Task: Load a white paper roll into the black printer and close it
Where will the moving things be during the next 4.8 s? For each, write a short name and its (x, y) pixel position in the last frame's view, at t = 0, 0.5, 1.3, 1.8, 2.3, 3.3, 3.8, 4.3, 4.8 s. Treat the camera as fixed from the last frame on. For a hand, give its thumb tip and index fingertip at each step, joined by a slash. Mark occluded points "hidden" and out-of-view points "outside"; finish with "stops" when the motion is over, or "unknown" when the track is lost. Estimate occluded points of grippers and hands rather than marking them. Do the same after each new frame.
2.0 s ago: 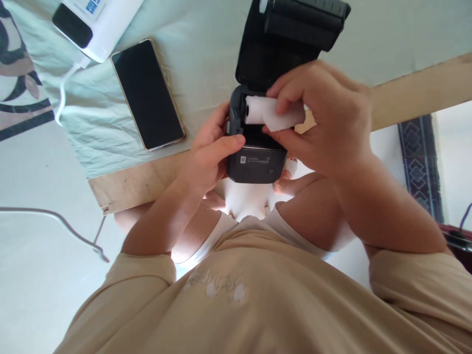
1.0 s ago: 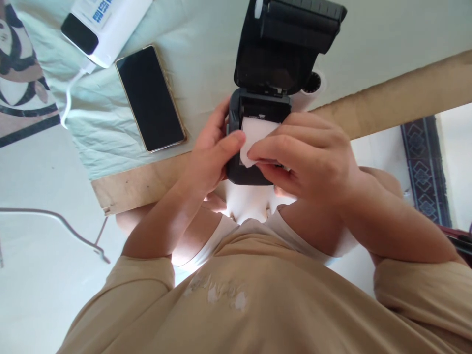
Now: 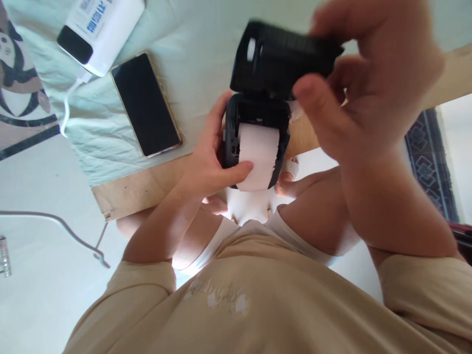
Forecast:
black portable printer: (257, 138) (251, 133) (253, 133) (253, 135) (224, 125) (235, 128) (240, 132) stops
white paper roll with narrow core: (258, 144) (255, 168) (255, 169) (255, 170) (230, 167) (236, 132) (244, 135) (304, 85) (366, 33)
left hand: (257, 161)/(233, 92) (254, 161)/(233, 91) (245, 129)/(230, 96) (244, 128)/(232, 99) (182, 101)/(231, 96) (212, 117)/(226, 111) (220, 125)/(230, 120) (215, 114)/(231, 118) (217, 114)/(231, 109)

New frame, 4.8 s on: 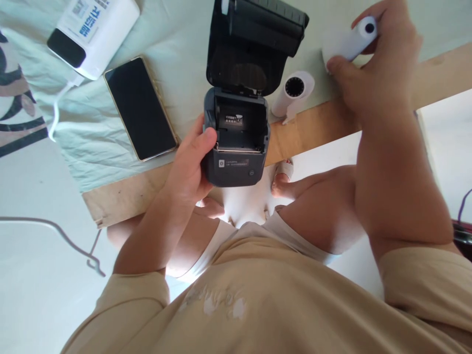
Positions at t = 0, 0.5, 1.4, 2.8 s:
white paper roll with narrow core: (353, 41) (349, 50) stops
white paper roll with wide core: (291, 95) (289, 96) (308, 99) (247, 121)
left hand: (214, 117)/(227, 112) (212, 115)/(229, 122) (214, 117)/(228, 115) (215, 121)/(231, 119)
right hand: (331, 71)/(350, 30) (271, 117)/(269, 72) (316, 118)/(300, 95) (257, 130)/(254, 112)

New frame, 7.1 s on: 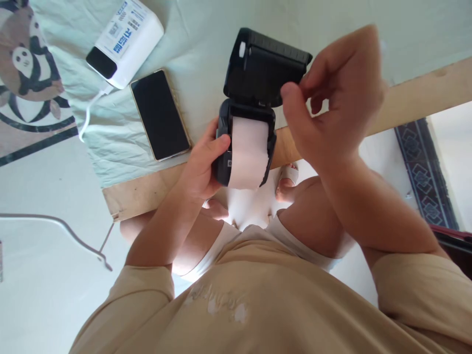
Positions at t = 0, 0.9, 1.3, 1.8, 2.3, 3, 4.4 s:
white paper roll with narrow core: (353, 59) (353, 59) (353, 59) (353, 59) (350, 55) (401, 21) hidden
white paper roll with wide core: (249, 141) (374, 43) (311, 83) (307, 91) stops
right hand: (289, 85)/(301, 98) (373, 31)/(331, 56) (294, 100)/(305, 82) (418, 32)/(419, 29) (344, 84)/(347, 47) (407, 38)/(386, 30) unknown

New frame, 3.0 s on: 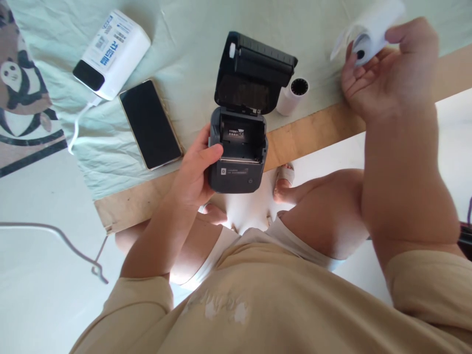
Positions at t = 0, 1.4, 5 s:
white paper roll with narrow core: (376, 28) hidden (236, 177)
left hand: (227, 141)/(229, 126) (227, 137)/(229, 126) (203, 125)/(224, 118)

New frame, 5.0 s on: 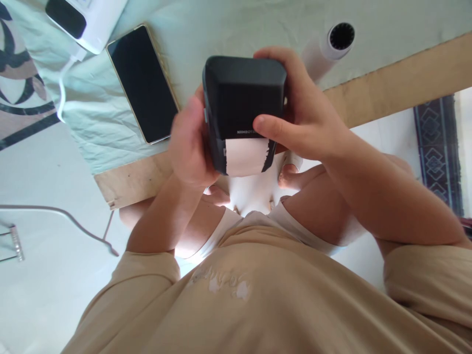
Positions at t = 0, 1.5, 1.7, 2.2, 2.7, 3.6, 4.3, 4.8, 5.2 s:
white paper roll with narrow core: (246, 155) (251, 115) (257, 117) hidden (384, 29) (402, 5) stops
white paper roll with wide core: (330, 51) (330, 51) (330, 51) (330, 51) (330, 51) (313, 51) (329, 65) (265, 91) (255, 103)
left hand: (210, 78)/(236, 77) (217, 88)/(236, 96) (234, 93)/(246, 89) (220, 92)/(230, 83) (224, 89)/(233, 85) (224, 90)/(234, 81) (226, 91)/(234, 81) (233, 104)/(230, 84) (234, 104)/(231, 83)
right hand: (250, 124)/(250, 63) (293, 53)/(279, 66) (258, 115)/(261, 112) (343, 120)/(366, 26) unknown

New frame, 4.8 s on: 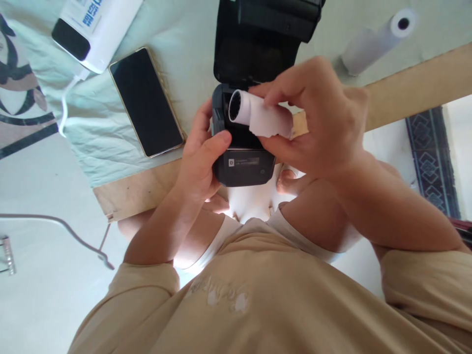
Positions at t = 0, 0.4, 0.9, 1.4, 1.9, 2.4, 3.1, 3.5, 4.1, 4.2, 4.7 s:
white paper roll with wide core: (260, 114) (250, 125) (252, 139) (251, 143) (255, 145) (253, 147) (253, 174) (251, 175) (254, 173) (253, 172) (250, 175)
left hand: (230, 124)/(227, 104) (231, 125)/(229, 103) (244, 139)/(232, 103) (246, 142)/(234, 105) (244, 149)/(233, 105) (248, 152)/(231, 104) (235, 143)/(234, 103) (233, 129)/(238, 113) (227, 129)/(236, 110) (229, 129)/(236, 112) (231, 127)/(240, 105)
right hand: (272, 132)/(260, 114) (259, 121)/(254, 128) (254, 157)/(253, 156) (242, 160)/(236, 138) (250, 158)/(249, 121) unknown

